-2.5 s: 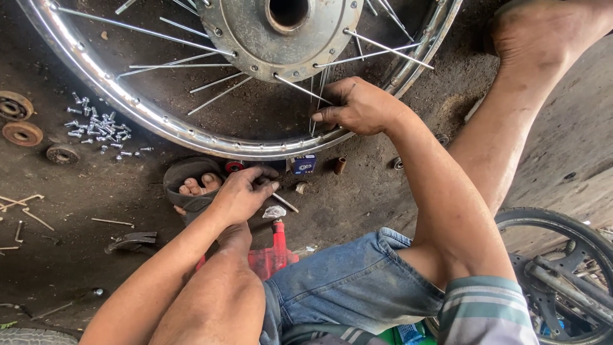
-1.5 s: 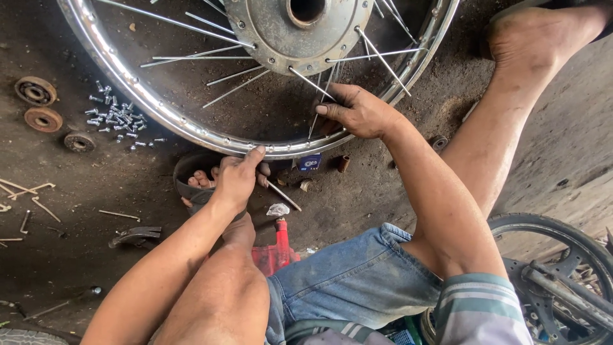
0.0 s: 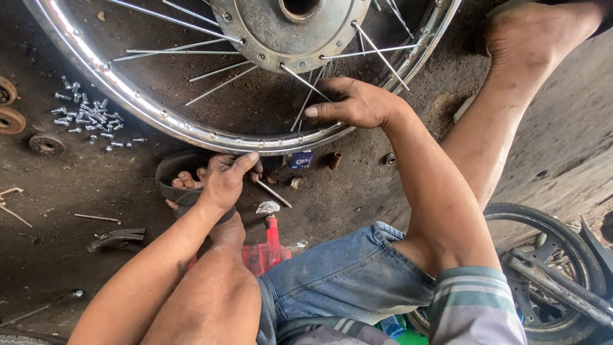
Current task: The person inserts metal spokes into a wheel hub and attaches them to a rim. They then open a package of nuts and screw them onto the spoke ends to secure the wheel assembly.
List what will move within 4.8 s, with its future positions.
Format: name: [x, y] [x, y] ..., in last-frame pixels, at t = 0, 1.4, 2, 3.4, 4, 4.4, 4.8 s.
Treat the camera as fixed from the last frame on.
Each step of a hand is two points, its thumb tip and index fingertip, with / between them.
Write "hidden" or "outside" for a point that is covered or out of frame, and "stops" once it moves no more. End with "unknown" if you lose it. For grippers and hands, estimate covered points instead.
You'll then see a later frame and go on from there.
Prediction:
spoked chrome wheel rim with hub: [300, 8] outside outside outside outside stops
left hand: [259, 153]/[262, 176] [231, 142]/[242, 152] [139, 146]/[135, 142] [275, 143]/[264, 131] [266, 147]/[263, 144] [273, 149]/[276, 155] [279, 158]/[281, 157]
right hand: [313, 111]/[312, 112] [295, 117]/[297, 112] [293, 124]/[296, 117] [285, 126]/[288, 121] [284, 127]/[287, 121] [285, 127]/[288, 119] [280, 133]/[285, 118]

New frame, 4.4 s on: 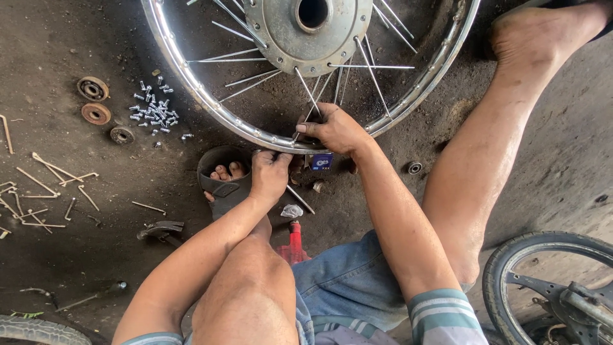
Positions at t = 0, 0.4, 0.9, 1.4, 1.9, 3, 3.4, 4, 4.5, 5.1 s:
right hand: [298, 131]/[301, 126] [294, 137]/[299, 125] [289, 140]/[294, 118] [288, 142]/[294, 113] [290, 141]/[292, 106] [290, 133]/[296, 106] [289, 137]/[298, 120] [285, 137]/[297, 116] [285, 140]/[298, 113] [292, 140]/[295, 107]

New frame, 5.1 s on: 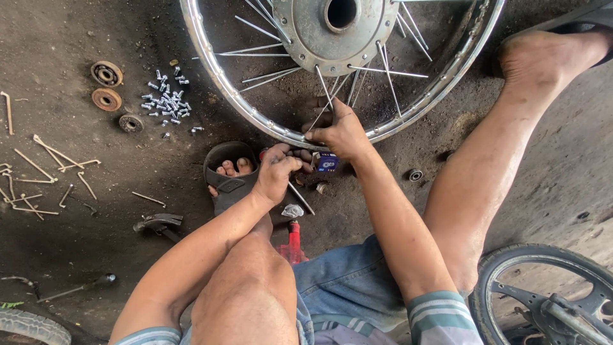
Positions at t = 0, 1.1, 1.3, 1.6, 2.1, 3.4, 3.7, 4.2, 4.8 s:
spoked chrome wheel rim with hub: [341, 13] [344, 15] [349, 19] [324, 19] [282, 50] [207, 27] [365, 7] [366, 11] outside
left hand: [302, 162]/[310, 157] [285, 135]/[281, 152] [294, 130]/[283, 159] [228, 99]/[205, 102] [172, 30]/[159, 39] [222, 128]/[246, 102] [272, 95]/[266, 98] [194, 113]/[183, 105] [234, 140]/[230, 129]
right hand: [304, 138]/[309, 105] [319, 127]/[322, 127] [310, 125]/[316, 125] [295, 131]/[301, 132] [471, 69]/[466, 57] [363, 71]/[368, 73] [281, 100]/[289, 95] [271, 115]/[281, 115] [267, 105]/[276, 109]

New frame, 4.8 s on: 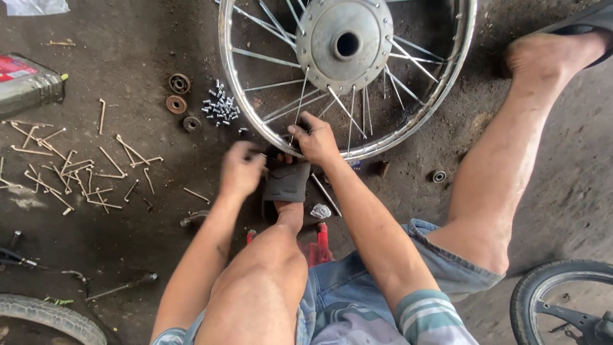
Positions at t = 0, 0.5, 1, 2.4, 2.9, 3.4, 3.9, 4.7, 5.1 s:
small silver spoke nut: [262, 155] [287, 162] hidden hidden hidden hidden hidden hidden hidden
left hand: [261, 159]/[259, 151] [287, 157]/[287, 156] [285, 156]/[282, 148] [287, 157]/[279, 150] [281, 159]/[278, 155] [285, 159]/[286, 165] [287, 161]/[284, 164] [290, 164]/[284, 166] [295, 160]/[295, 164]
right hand: [288, 128]/[295, 131] [291, 129]/[296, 134] [290, 132]/[295, 135] [288, 136]/[292, 136] [288, 138]/[293, 137] [287, 139]/[292, 138] [286, 139]/[292, 138] [290, 140]/[295, 140] [295, 150]/[306, 134]

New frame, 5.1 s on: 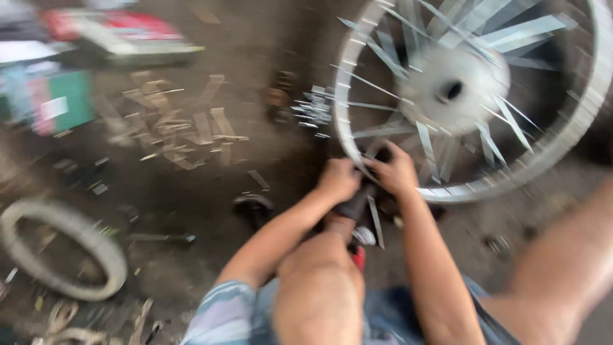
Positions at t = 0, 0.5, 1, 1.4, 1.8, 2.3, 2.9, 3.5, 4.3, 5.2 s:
spoked chrome wheel rim with hub: [458, 89] [419, 91] [417, 101] [447, 71] [462, 85] [461, 101] [462, 96] [456, 97] [452, 99] [450, 94]
left hand: [358, 173]/[356, 177] [371, 161]/[368, 153] [374, 159]/[372, 151] [373, 162]/[372, 159] [371, 173]/[367, 165] [357, 175]/[362, 168] [360, 172]/[356, 168] [355, 175]/[349, 170] [351, 174]/[347, 170] [345, 174]/[340, 168]
right hand: [362, 164]/[376, 153] [381, 142]/[391, 136] [390, 136]/[399, 132] [385, 145]/[397, 133] [376, 157]/[385, 145] [369, 163]/[378, 151] [366, 158]/[372, 158] [363, 164]/[370, 165] [358, 165]/[365, 164] [355, 162]/[363, 159]

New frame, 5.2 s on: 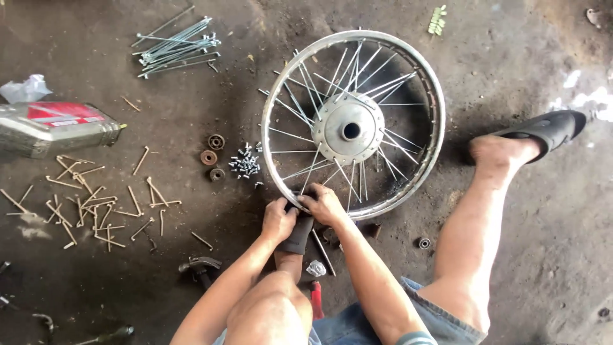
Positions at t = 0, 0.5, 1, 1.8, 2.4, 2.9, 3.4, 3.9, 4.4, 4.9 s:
spoked chrome wheel rim with hub: [351, 128] [348, 127] [345, 125] [335, 123] [336, 125] [337, 127] [331, 130] [333, 130] [349, 130] [355, 132]
left hand: [296, 213]/[290, 210] [286, 199]/[279, 199] [310, 170]/[302, 168] [329, 172]/[329, 179] [328, 178]/[326, 181] [335, 179]/[329, 179] [315, 227]/[314, 225] [305, 227]/[309, 226] [260, 195]/[256, 192] [292, 204]/[296, 203]
right hand: [300, 199]/[306, 196] [295, 199]/[304, 195] [341, 184]/[357, 181] [359, 186]/[358, 182] [349, 177]/[357, 178] [329, 195]/[335, 188] [326, 196]/[329, 190] [321, 195]/[326, 193] [330, 200]/[332, 193] [321, 194]/[321, 186]

